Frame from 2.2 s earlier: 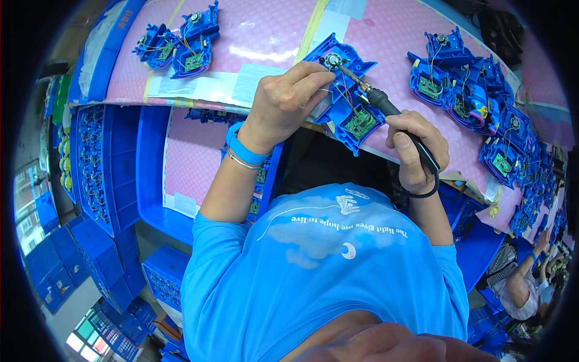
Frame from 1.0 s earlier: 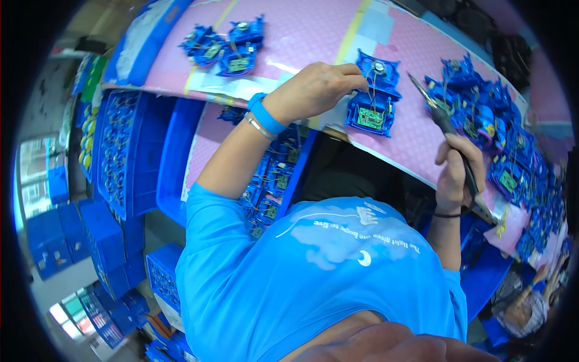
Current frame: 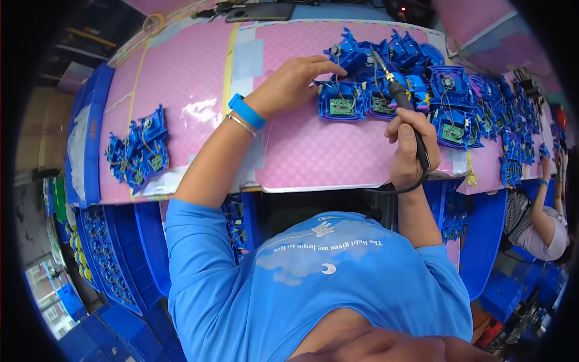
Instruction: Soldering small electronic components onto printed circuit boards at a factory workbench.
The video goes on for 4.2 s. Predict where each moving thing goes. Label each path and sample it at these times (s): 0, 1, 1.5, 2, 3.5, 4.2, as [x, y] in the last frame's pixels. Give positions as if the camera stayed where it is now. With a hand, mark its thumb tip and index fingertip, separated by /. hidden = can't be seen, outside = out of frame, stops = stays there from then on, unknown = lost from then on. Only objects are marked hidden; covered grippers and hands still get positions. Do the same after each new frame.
black soldering iron: [399, 93] [357, 112] [347, 116] [310, 105] [323, 148] [318, 144]
blue toy shell with circuit board and speaker: [342, 81] [307, 135] [307, 141] [298, 146] [303, 142] [303, 142]
left hand: [314, 83]/[338, 73] [286, 149]/[292, 127] [287, 156]/[290, 132] [276, 155]/[276, 128] [271, 139]/[267, 138] [264, 142]/[260, 142]
right hand: [404, 126]/[401, 108] [348, 152]/[350, 132] [337, 158]/[338, 138] [308, 152]/[309, 133] [337, 171]/[332, 160] [337, 165]/[329, 151]

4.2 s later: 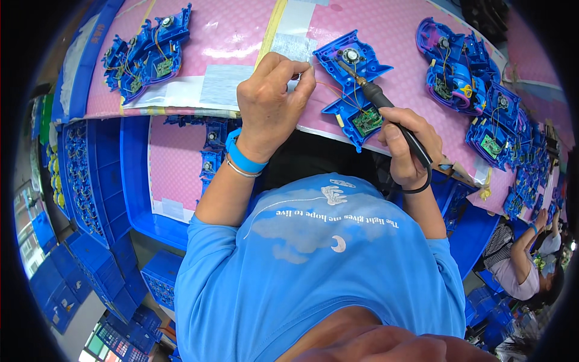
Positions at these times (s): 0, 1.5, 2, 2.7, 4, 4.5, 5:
black soldering iron: [377, 97] [379, 97] [376, 95] [380, 97] [387, 98] [400, 100] [410, 98]
left hand: [309, 74]/[306, 72] [322, 76]/[326, 71] [320, 77]/[324, 71] [319, 78]/[325, 70] [333, 84]/[344, 74] stops
right hand: [390, 127]/[386, 109] [394, 127]/[389, 107] [391, 124]/[384, 106] [395, 129]/[390, 109] [402, 130]/[398, 113] [408, 138]/[406, 117] [416, 136]/[415, 120]

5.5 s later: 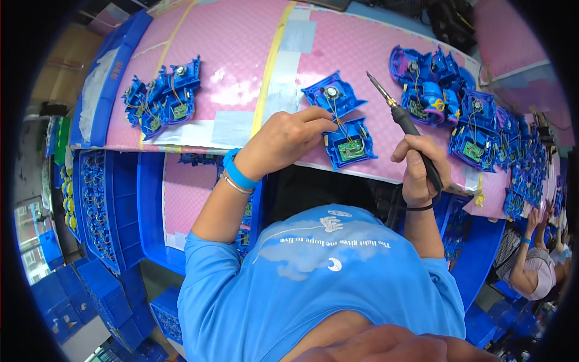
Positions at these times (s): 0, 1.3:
black soldering iron: [404, 119] [441, 79]
blue toy shell with circuit board and speaker: [340, 121] [154, 100]
left hand: [316, 139]/[329, 127] [389, 64]/[398, 48]
right hand: [410, 154]/[408, 135] [413, 112]/[430, 91]

